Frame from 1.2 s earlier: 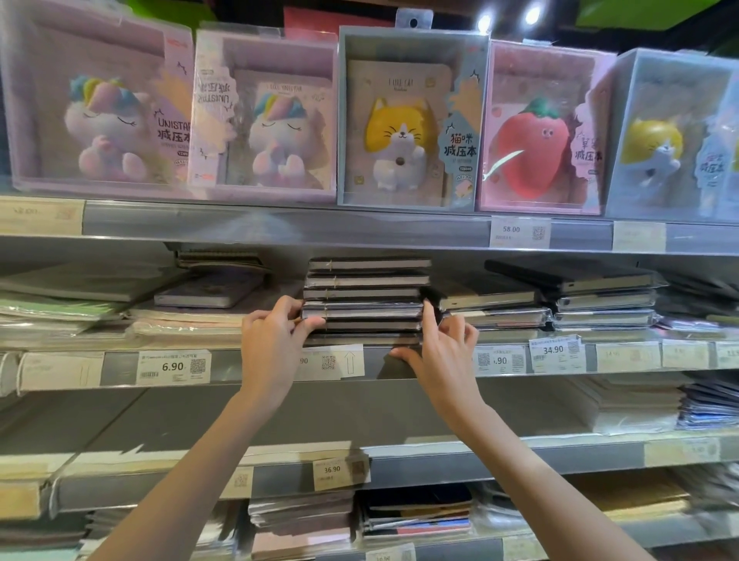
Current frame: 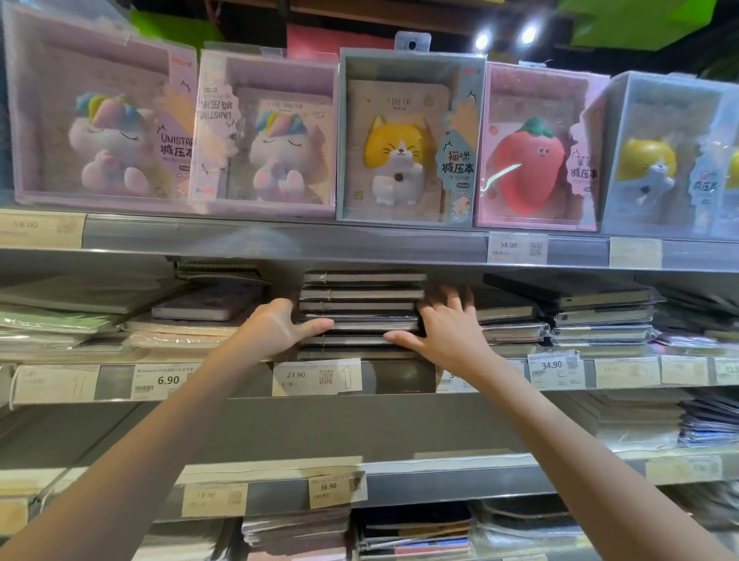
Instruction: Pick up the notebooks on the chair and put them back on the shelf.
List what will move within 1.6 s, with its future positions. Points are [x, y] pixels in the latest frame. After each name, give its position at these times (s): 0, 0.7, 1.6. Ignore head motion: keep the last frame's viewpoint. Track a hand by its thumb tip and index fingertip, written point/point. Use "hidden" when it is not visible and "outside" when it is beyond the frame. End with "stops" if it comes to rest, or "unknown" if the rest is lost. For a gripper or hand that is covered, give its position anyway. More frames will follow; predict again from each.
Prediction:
left hand: [332, 318]/[294, 320] [332, 314]/[308, 324] [343, 311]/[326, 272]
right hand: [386, 327]/[416, 307] [395, 323]/[428, 334] [372, 309]/[392, 268]

